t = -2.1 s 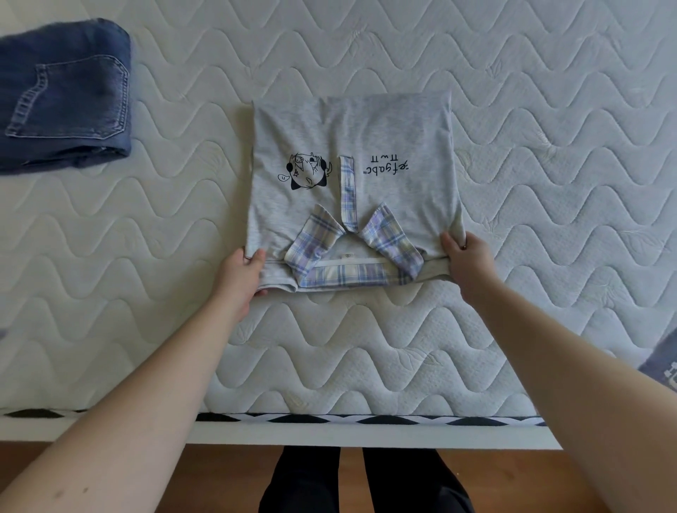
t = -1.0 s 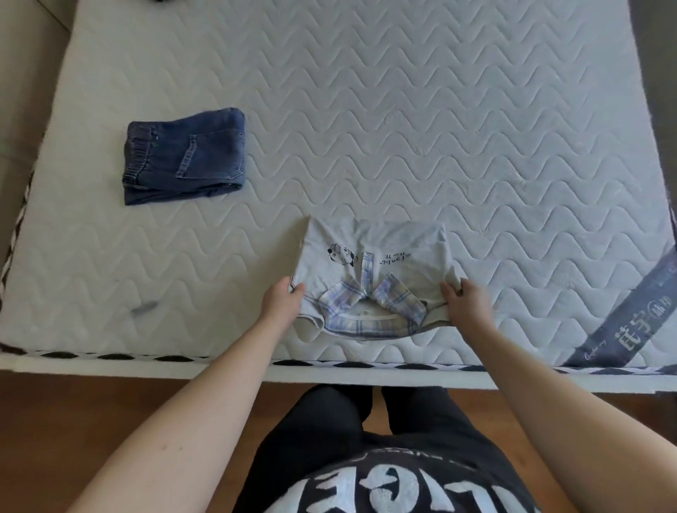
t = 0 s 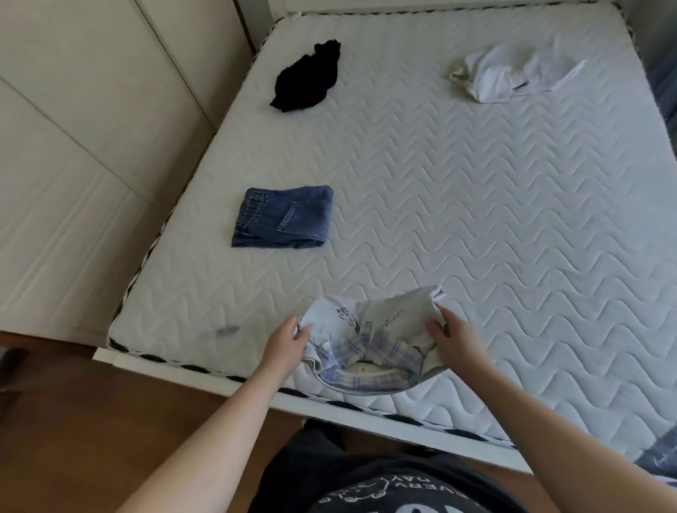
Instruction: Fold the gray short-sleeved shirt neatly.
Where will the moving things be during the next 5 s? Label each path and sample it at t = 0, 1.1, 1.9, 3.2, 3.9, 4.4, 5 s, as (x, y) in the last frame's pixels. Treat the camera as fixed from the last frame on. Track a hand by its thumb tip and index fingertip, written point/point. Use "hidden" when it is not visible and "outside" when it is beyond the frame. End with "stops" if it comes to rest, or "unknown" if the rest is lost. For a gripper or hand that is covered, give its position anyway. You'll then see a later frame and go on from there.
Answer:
gray shirt with plaid collar: (372, 336) (192, 283) (211, 305) stops
left hand: (308, 326)/(313, 328) (141, 321)/(142, 330) (191, 339)/(194, 336) (305, 334)/(302, 265) outside outside outside
right hand: (429, 321)/(426, 302) (234, 262)/(236, 270) (270, 294)/(277, 290) (383, 321)/(402, 273) outside outside outside

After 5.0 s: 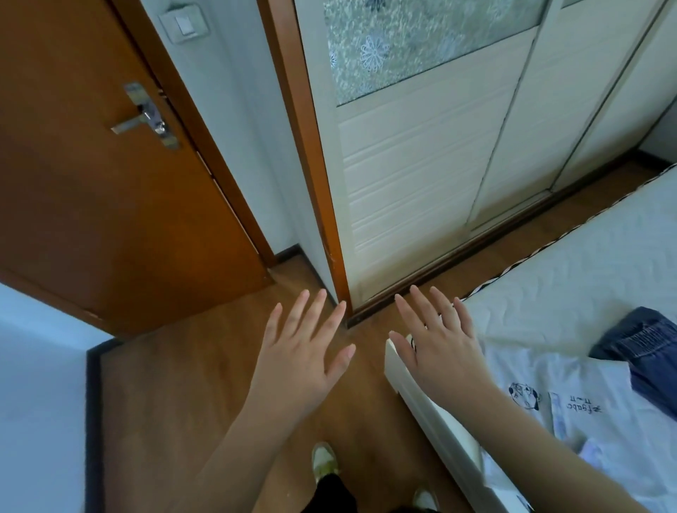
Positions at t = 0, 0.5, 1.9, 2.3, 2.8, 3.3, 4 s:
left hand: (356, 346)/(342, 311) (320, 257)/(327, 229) (625, 177)/(663, 174) outside outside outside outside
right hand: (389, 327)/(394, 291) (348, 259)/(365, 239) (637, 209)/outside (658, 250)/outside (641, 259)/outside outside outside

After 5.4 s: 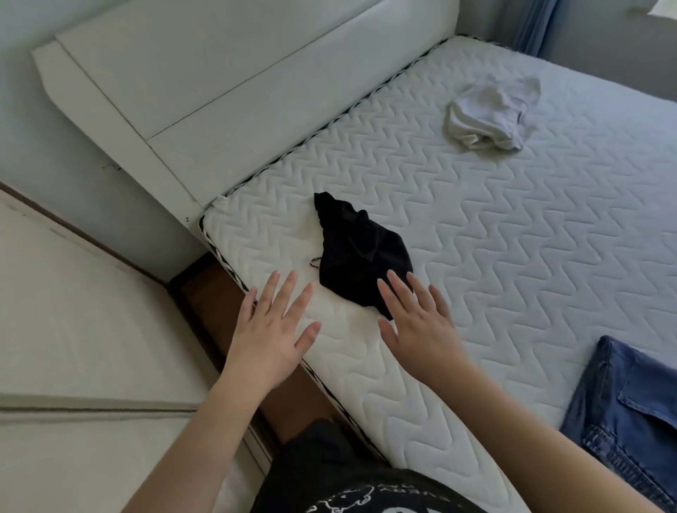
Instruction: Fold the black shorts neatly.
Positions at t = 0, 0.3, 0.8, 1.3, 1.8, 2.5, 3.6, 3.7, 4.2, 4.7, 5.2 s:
black drawstring shorts: (360, 252) (360, 252) (360, 252) (360, 252) (357, 252) (373, 254) (386, 268) (388, 263) (395, 255) (452, 293) (456, 342)
left hand: (316, 318)/(308, 279) (285, 254)/(284, 227) (296, 223)/(301, 208) (341, 280)/(344, 253) (335, 281)/(341, 279) (345, 283)/(353, 246) (385, 198)/(388, 213) (385, 197)/(388, 209) (376, 216)/(379, 207) (415, 199)/(410, 155) (446, 280)/(518, 237)
right hand: (382, 315)/(384, 277) (339, 267)/(345, 240) (334, 232)/(343, 214) (376, 274)/(395, 255) (385, 287)/(392, 277) (390, 259)/(391, 261) (393, 257)/(415, 217) (394, 249)/(411, 217) (441, 230)/(436, 234) (456, 224)/(456, 241) (479, 309)/(501, 310)

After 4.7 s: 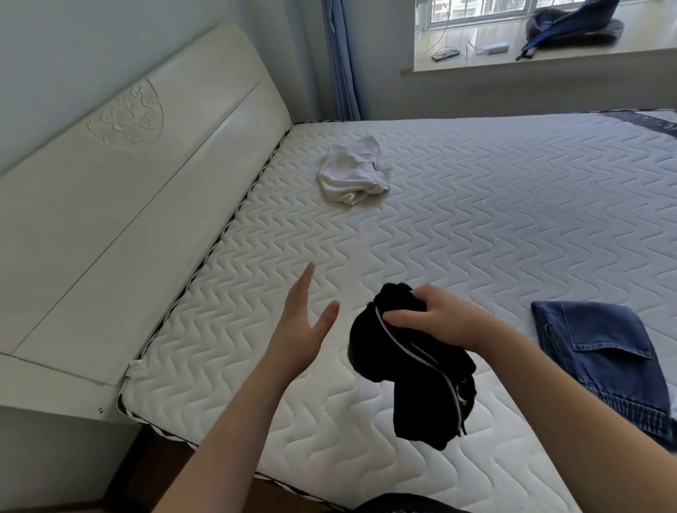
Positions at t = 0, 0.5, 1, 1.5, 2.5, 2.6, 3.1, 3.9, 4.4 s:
black drawstring shorts: (415, 365) (446, 421) (410, 396) (369, 377) (343, 366) (342, 364) (363, 366) (372, 349) (389, 356)
left hand: (337, 300)/(313, 261) (404, 357)/(437, 293) (395, 349)/(388, 331) (367, 327)/(374, 311) (340, 287)/(359, 274) (341, 285)/(358, 273) (344, 286)/(350, 276) (362, 260)/(358, 259) (383, 281)/(363, 253)
right hand: (385, 312)/(393, 321) (446, 373)/(463, 365) (470, 372)/(446, 344) (480, 392)/(478, 379) (482, 389)/(458, 386) (477, 395)/(462, 398) (495, 353)/(536, 384) (553, 356)/(575, 365) (586, 388)/(615, 398)

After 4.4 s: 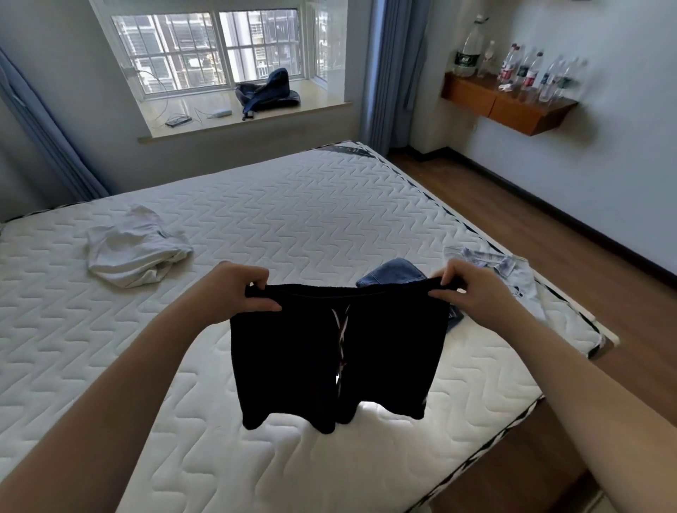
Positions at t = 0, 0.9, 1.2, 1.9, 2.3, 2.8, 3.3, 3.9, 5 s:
black drawstring shorts: (341, 347) (455, 266) (481, 247) (482, 248) (489, 251) (541, 233) (582, 197) (572, 183) (617, 172)
left hand: (279, 309)/(250, 294) (415, 220)/(398, 229) (438, 201)/(427, 206) (458, 211)/(461, 220) (467, 200)/(491, 207) (531, 204)/(537, 188) (575, 158)/(557, 169) (557, 150)/(542, 146) (597, 154)/(587, 142)
right hand: (433, 294)/(448, 287) (516, 228)/(505, 222) (526, 215)/(516, 204) (483, 215)/(486, 197) (502, 226)/(501, 204) (546, 197)/(551, 184) (576, 183)/(571, 170) (595, 166)/(599, 147) (628, 149)/(639, 135)

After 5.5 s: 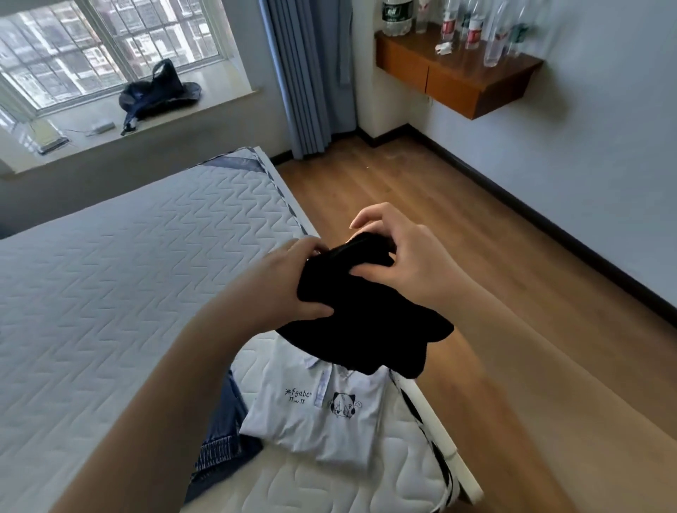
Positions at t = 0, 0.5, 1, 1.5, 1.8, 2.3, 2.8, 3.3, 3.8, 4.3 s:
black drawstring shorts: (365, 312) (361, 327) (368, 316) (424, 288) (459, 261) (435, 254) (454, 260) (502, 184) (469, 175) (380, 153)
left hand: (331, 308)/(332, 249) (370, 263)/(360, 250) (388, 260)/(388, 230) (430, 218)/(432, 200) (397, 243)/(406, 212) (365, 246)/(367, 218) (382, 226)/(380, 204) (449, 171)/(440, 156) (401, 169)/(382, 168) (327, 156)/(308, 155)
right hand: (352, 271)/(354, 226) (418, 291)/(413, 275) (444, 348)/(440, 350) (500, 300)/(485, 309) (549, 237)/(543, 224) (519, 219)/(513, 211) (514, 207)/(516, 207) (546, 149)/(548, 149) (499, 118)/(499, 121) (416, 107)/(417, 108)

